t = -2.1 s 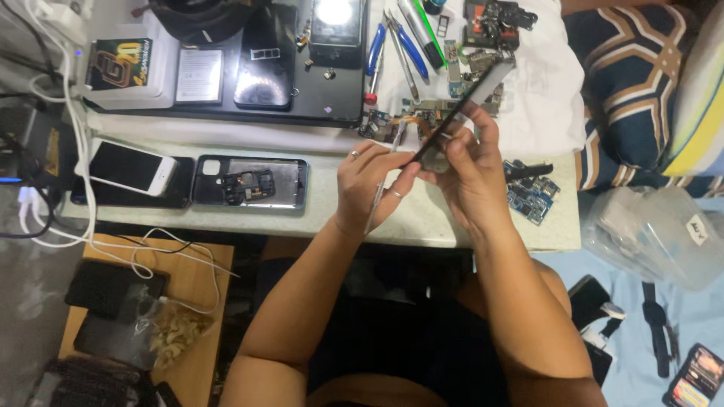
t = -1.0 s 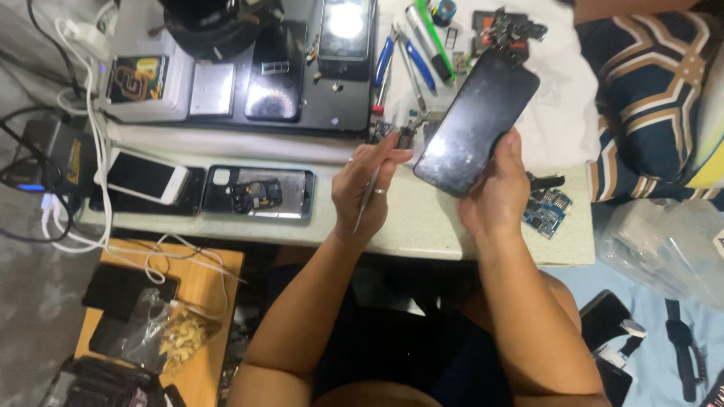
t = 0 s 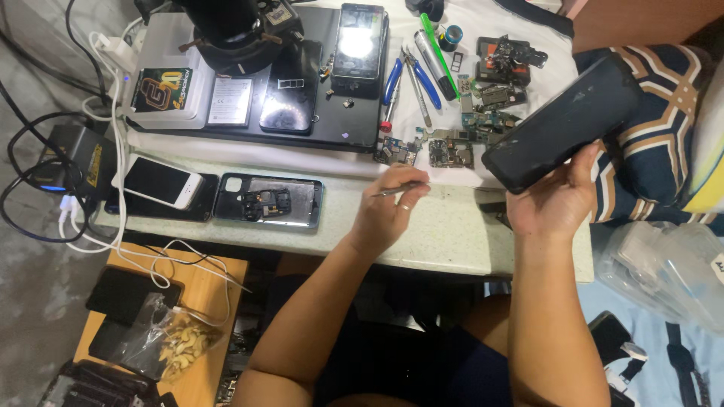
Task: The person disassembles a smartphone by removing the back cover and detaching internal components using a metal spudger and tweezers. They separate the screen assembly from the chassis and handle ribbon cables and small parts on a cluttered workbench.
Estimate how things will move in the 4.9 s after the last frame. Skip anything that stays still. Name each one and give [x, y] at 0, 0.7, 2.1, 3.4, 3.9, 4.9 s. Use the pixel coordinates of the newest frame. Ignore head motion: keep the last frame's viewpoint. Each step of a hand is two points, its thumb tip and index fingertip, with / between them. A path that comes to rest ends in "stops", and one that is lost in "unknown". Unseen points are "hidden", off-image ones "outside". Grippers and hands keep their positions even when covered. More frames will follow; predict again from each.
black smartphone with open back: [562, 122] [546, 121] [592, 114] [498, 119] stops
thin metal spudger: [405, 188] [439, 184] stops
metal precision knife: [417, 90] [417, 90] [417, 90] [382, 127] [392, 149] [395, 168]
left hand: [424, 187]/[420, 175] [413, 199]/[426, 181] [401, 118]/[402, 120] [412, 135]/[389, 118] [423, 144]/[423, 130] [432, 150]/[427, 144]
right hand: [596, 146]/[569, 116] [576, 143]/[554, 116] [617, 140]/[597, 112] [527, 135]/[506, 115] [527, 137]/[511, 117] [528, 139]/[514, 115]

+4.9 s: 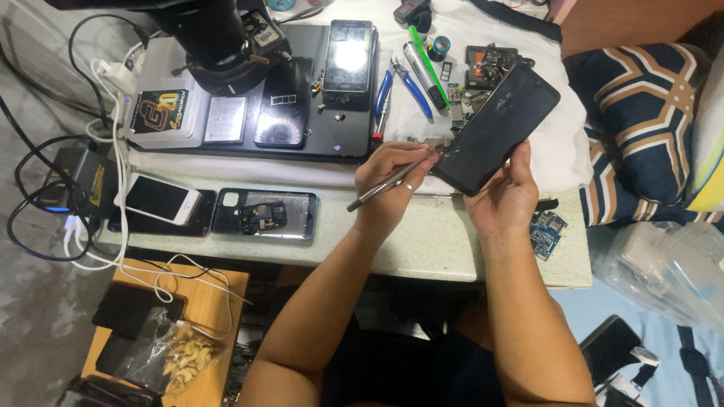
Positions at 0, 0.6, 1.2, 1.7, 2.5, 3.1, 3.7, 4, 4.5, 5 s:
black smartphone with open back: [497, 130] [487, 130] [483, 132] [482, 135] [480, 135] [492, 126] [479, 130] [482, 127] [477, 134] [431, 147]
metal precision knife: [391, 181] [387, 189] [388, 190] [386, 188] [376, 176] [400, 203] [412, 175] [415, 176] [415, 175] [326, 205]
left hand: [427, 162]/[421, 156] [427, 163]/[413, 162] [426, 159]/[415, 160] [422, 161]/[412, 162] [418, 153]/[408, 159] [440, 180]/[432, 163] [457, 199]/[427, 149] [457, 196]/[429, 151] [449, 194]/[426, 148] [344, 187]/[340, 164]
right hand: [526, 147]/[511, 124] [517, 145]/[501, 123] [510, 144]/[494, 122] [505, 154]/[494, 133] [513, 147]/[497, 128] [516, 144]/[507, 133] [506, 147]/[494, 135] [507, 142]/[497, 130] [468, 151]/[487, 125] [429, 169]/[447, 131]

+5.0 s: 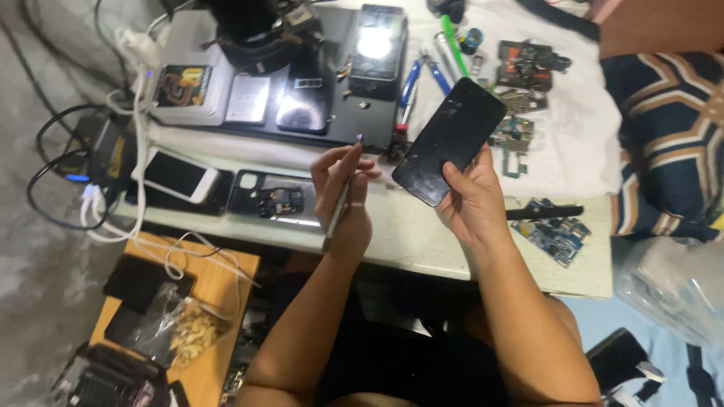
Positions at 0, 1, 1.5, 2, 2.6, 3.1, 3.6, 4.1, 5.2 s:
black smartphone with open back: [449, 141] [447, 138] [452, 137] [454, 135] [452, 136] [451, 136] [452, 136] [452, 136] [417, 174]
metal precision knife: [343, 194] [348, 209] [350, 216] [357, 217] [358, 219] [356, 220] [358, 221] [358, 220] [334, 181]
left hand: [360, 178]/[358, 154] [379, 188]/[375, 181] [385, 195]/[381, 187] [390, 197]/[384, 191] [391, 195]/[383, 194] [390, 196]/[380, 194] [390, 198]/[382, 196] [388, 198]/[382, 194] [371, 162]/[363, 152]
right hand: [447, 164]/[466, 126] [478, 146]/[458, 127] [482, 147]/[462, 127] [484, 148]/[469, 123] [481, 150]/[467, 127] [477, 152]/[469, 122] [478, 153]/[470, 123] [476, 157]/[471, 125] [443, 162]/[427, 150]

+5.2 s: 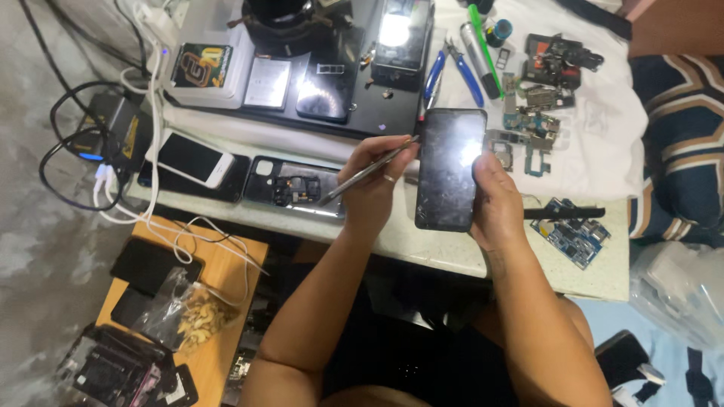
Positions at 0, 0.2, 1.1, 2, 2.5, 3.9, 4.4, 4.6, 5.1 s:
black smartphone with open back: [450, 170] [448, 171] [465, 160] [471, 161] [469, 164] [467, 165] [467, 166] [471, 167] [474, 160]
metal precision knife: [369, 171] [372, 173] [385, 191] [389, 199] [387, 197] [384, 194] [380, 184] [372, 187] [394, 208]
left hand: [409, 154]/[402, 142] [412, 154]/[406, 145] [421, 171]/[422, 165] [426, 176]/[425, 170] [427, 177]/[427, 169] [424, 174]/[421, 170] [420, 175]/[423, 167] [419, 172]/[419, 166] [439, 185]/[435, 170]
right hand: [481, 160]/[463, 145] [481, 163]/[461, 145] [499, 160]/[482, 143] [499, 167]/[485, 149] [501, 167]/[484, 152] [492, 170]/[480, 154] [498, 165]/[482, 152] [504, 164]/[484, 152] [481, 164]/[490, 146]

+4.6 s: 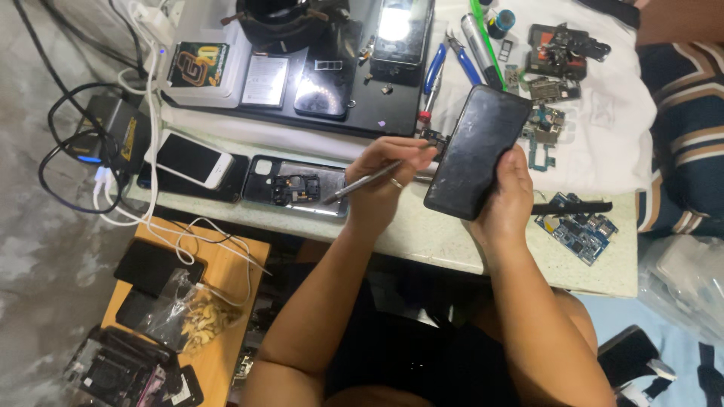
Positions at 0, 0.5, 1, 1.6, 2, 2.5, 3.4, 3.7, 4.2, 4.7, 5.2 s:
black smartphone with open back: [477, 153] [480, 145] [517, 145] [515, 140] [513, 145] [506, 145] [498, 146] [533, 142] [666, 133] [705, 129] [723, 127]
metal precision knife: [371, 177] [395, 200] [423, 205] [454, 234] [457, 237] [448, 231] [440, 226] [446, 240] [436, 185] [462, 136] [459, 119]
left hand: [421, 160]/[421, 154] [443, 175]/[438, 158] [465, 193]/[467, 178] [474, 221]/[482, 212] [479, 219]/[480, 216] [475, 213]/[478, 206] [472, 210]/[472, 203] [476, 212]/[472, 211] [452, 184]/[450, 167] [440, 170]/[441, 143] [435, 150]/[442, 131]
right hand: [513, 149]/[491, 136] [488, 150]/[497, 129] [558, 148]/[497, 120] [566, 141]/[492, 115] [562, 142]/[491, 117] [553, 143]/[487, 120] [542, 142]/[478, 126] [581, 143]/[516, 115] [709, 156]/[651, 117] outside/[690, 122] outside/[707, 125]

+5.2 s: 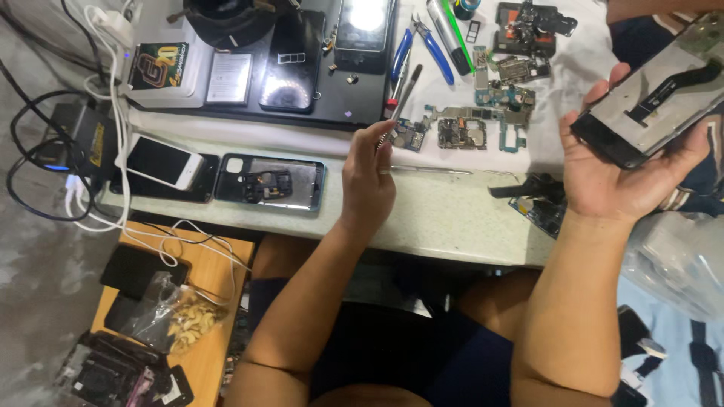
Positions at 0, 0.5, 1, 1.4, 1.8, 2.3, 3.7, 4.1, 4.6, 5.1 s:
black smartphone with open back: [662, 95] [663, 101] [611, 97] [545, 108] [478, 119] [436, 143] [422, 149] [428, 148] stops
thin metal spudger: [431, 170] [430, 173] [428, 176] [418, 181] [371, 180] [380, 206] [384, 231] [400, 245] [399, 246] [394, 245]
metal precision knife: [399, 110] [412, 41] [409, 57] stops
left hand: [386, 142]/[388, 123] [409, 78]/[411, 74] [395, 174]/[391, 176] [388, 192]/[385, 190] [389, 198]/[382, 172] [406, 198]/[406, 189] [405, 208]/[403, 208] [412, 214]/[413, 215] [417, 217]/[413, 214] [413, 211]/[407, 214]
right hand: [703, 131]/[646, 95] [698, 134]/[640, 96] [643, 130]/[577, 102] [590, 126]/[520, 97] [524, 119]/[451, 103] [473, 131]/[412, 127] [460, 138]/[406, 136] [468, 136]/[408, 133] stops

